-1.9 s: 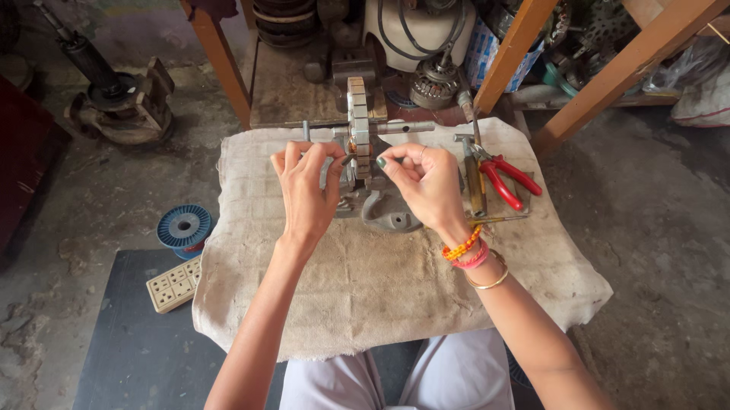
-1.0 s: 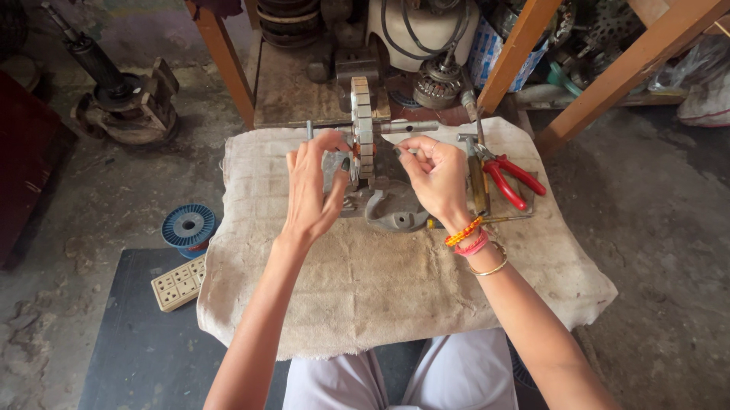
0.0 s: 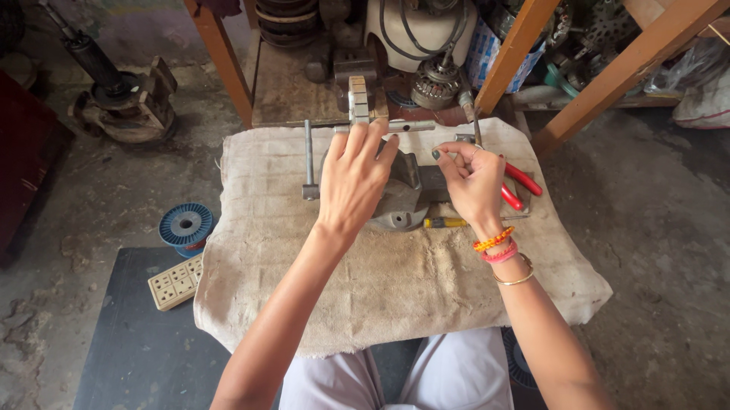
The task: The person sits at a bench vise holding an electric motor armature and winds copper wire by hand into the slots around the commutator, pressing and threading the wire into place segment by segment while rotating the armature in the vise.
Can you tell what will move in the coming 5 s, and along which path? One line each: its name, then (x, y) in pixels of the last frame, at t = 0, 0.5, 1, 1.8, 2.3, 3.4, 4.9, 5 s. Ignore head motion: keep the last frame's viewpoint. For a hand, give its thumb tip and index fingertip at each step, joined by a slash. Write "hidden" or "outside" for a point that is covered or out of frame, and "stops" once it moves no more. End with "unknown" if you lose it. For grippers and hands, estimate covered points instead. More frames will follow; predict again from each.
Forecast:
thin copper wire: (420, 147) (407, 155) (405, 143) (370, 133) (359, 133) (359, 184) (393, 148) (397, 149)
left hand: (376, 162)/(386, 137) (388, 147)/(398, 136) (398, 147)/(402, 132) (340, 133)/(341, 133) (311, 136)/(314, 128) (341, 191)/(346, 181) (332, 152)/(344, 139) (334, 150)/(345, 130)
right hand: (441, 157)/(439, 153) (444, 163)/(418, 184) (427, 138)/(407, 130) (381, 126)/(378, 120) (374, 130)/(372, 127) (377, 188)/(370, 186) (413, 150)/(409, 146) (418, 152)/(412, 149)

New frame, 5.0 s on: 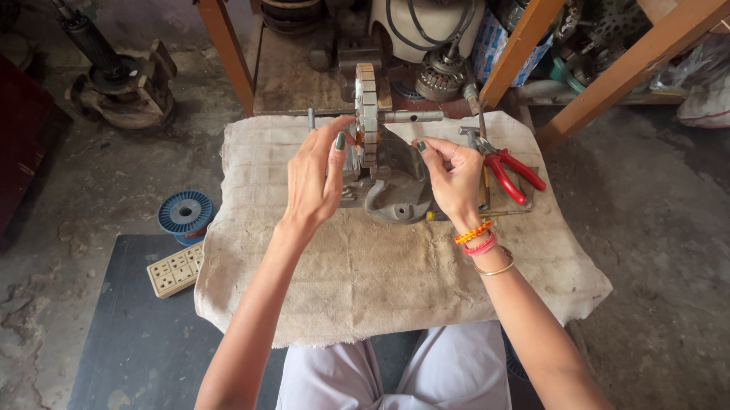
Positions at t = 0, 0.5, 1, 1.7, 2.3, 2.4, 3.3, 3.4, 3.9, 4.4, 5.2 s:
thin copper wire: (400, 140) (408, 143) (430, 147) (434, 148) (421, 137) (412, 137) (391, 138) (389, 143) (386, 146) (390, 133) (395, 122)
left hand: (338, 139)/(349, 119) (342, 142)/(355, 130) (356, 150)/(357, 128) (379, 153)/(385, 136) (383, 158)/(384, 144) (385, 158)/(386, 145) (384, 164)/(394, 152) (387, 162)/(392, 158) (394, 187)/(406, 178) (385, 158)/(363, 94) (381, 121)/(388, 112)
right hand: (421, 144)/(415, 141) (431, 147)/(425, 143) (452, 151)/(445, 147) (454, 148)/(447, 145) (440, 173)/(453, 138) (433, 172)/(443, 138) (402, 143)/(394, 146) (392, 144)/(390, 157) (387, 143)/(382, 143) (400, 139)/(396, 139) (400, 126)/(386, 128)

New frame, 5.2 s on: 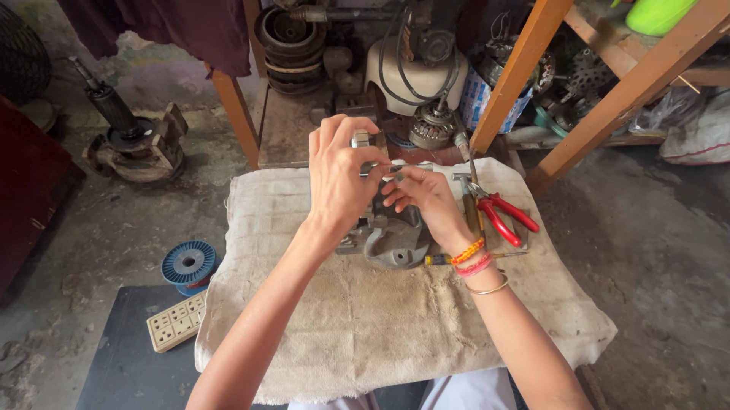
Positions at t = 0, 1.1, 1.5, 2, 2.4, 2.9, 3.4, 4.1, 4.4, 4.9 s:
thin copper wire: (390, 172) (365, 173) (359, 197) (371, 192) (380, 185) (385, 185) (390, 184) (397, 188) (399, 187) (393, 188)
left hand: (377, 171)/(383, 163) (330, 176)/(328, 176) (335, 188)/(330, 190) (340, 194)/(338, 195) (344, 206)/(353, 194) (347, 204)/(351, 196) (344, 217)/(342, 165) (375, 204)/(368, 144) (379, 190)/(379, 155) (381, 180)/(378, 176)
right hand: (396, 175)/(382, 177) (379, 177)/(375, 173) (371, 212)/(371, 210) (389, 197)/(386, 197) (396, 191)/(393, 190) (403, 191)/(399, 189) (414, 191)/(404, 185) (423, 195)/(409, 188) (427, 193)/(413, 187) (422, 216)/(400, 202)

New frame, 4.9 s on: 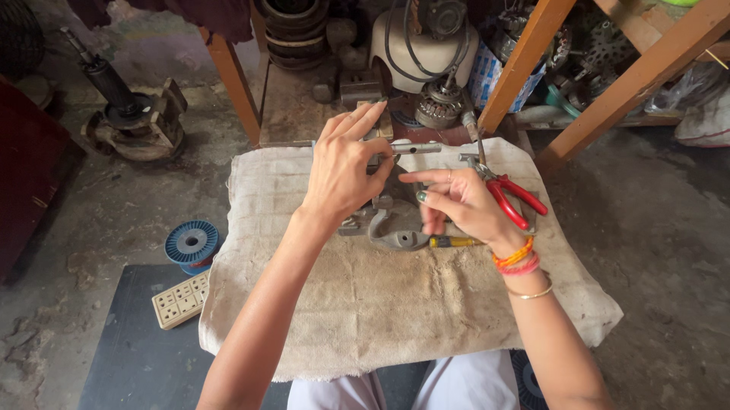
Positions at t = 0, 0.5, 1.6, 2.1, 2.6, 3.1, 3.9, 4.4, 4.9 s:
thin copper wire: (398, 169) (398, 159) (367, 152) (367, 175) (379, 176) (391, 165) (414, 168) stops
left hand: (386, 160)/(383, 155) (389, 158)/(390, 145) (339, 150)/(342, 143) (334, 166)/(338, 160) (335, 177)/(339, 170) (340, 179)/(349, 167) (346, 189)/(352, 166) (380, 184)/(369, 113) (390, 172)/(387, 154)
right hand: (427, 198)/(406, 183) (385, 163)/(377, 155) (377, 147)/(374, 145) (389, 187)/(385, 181) (399, 180)/(398, 180) (411, 172)/(410, 174) (435, 174)/(432, 172) stops

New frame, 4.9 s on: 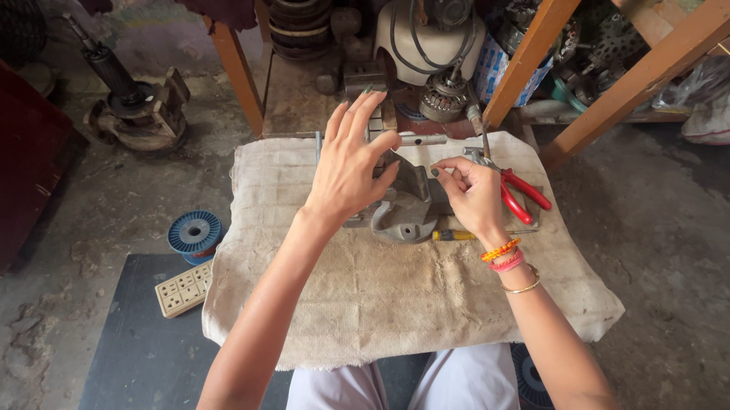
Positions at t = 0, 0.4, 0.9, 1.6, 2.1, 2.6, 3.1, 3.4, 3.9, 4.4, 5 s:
thin copper wire: (420, 165) (417, 164) (395, 164) (393, 162) (390, 153) (385, 157) (396, 146) (399, 147) (388, 143) (369, 146) (370, 161)
left hand: (394, 164)/(391, 147) (390, 167)/(389, 164) (384, 173)/(392, 165) (391, 172)/(398, 134) (389, 183)/(389, 108) (381, 179)/(352, 122) (388, 158)/(397, 108) (388, 145)/(387, 141) (382, 139)/(389, 130) (347, 147)/(345, 141) (344, 138)/(338, 142)
right hand: (438, 171)/(436, 171) (439, 171)/(436, 171) (400, 174)/(395, 143) (398, 166)/(395, 159) (405, 163)/(397, 153) (407, 168)/(392, 156) (415, 151)/(406, 142) (417, 161)/(400, 147) (382, 146)/(378, 140) (385, 146)/(380, 143) (383, 169)/(383, 166)

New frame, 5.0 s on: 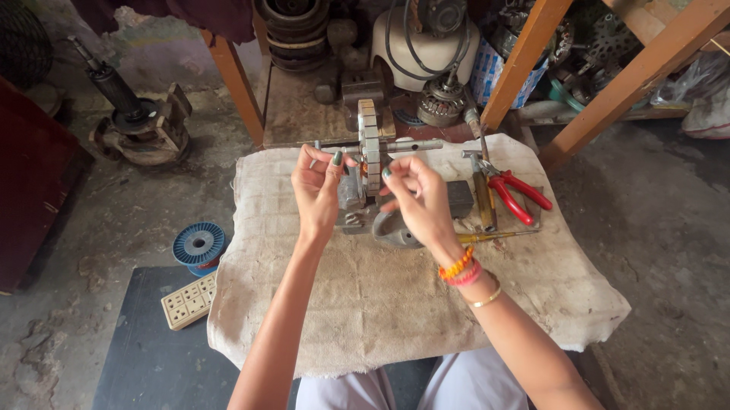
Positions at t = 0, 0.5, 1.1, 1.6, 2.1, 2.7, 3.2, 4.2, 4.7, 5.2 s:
thin copper wire: (370, 167) (376, 175) (387, 171) (386, 167) (390, 163) (401, 167) (409, 169) (407, 168) (393, 142) (384, 146)
left hand: (343, 146)/(337, 150) (345, 160)/(346, 160) (347, 177)/(354, 167) (348, 182)/(354, 168) (349, 186)/(356, 162) (352, 202)/(359, 152) (359, 195)/(358, 153) (388, 152)/(389, 134) (383, 137)/(385, 127) (376, 137)/(381, 126)
right hand: (383, 175)/(382, 172) (398, 186)/(395, 185) (405, 175)/(405, 169) (409, 172)/(398, 164) (416, 168)/(405, 161) (429, 175)/(414, 166) (441, 177)/(425, 169) (436, 197)/(419, 183) (428, 148)/(398, 153) (379, 152)/(374, 145)

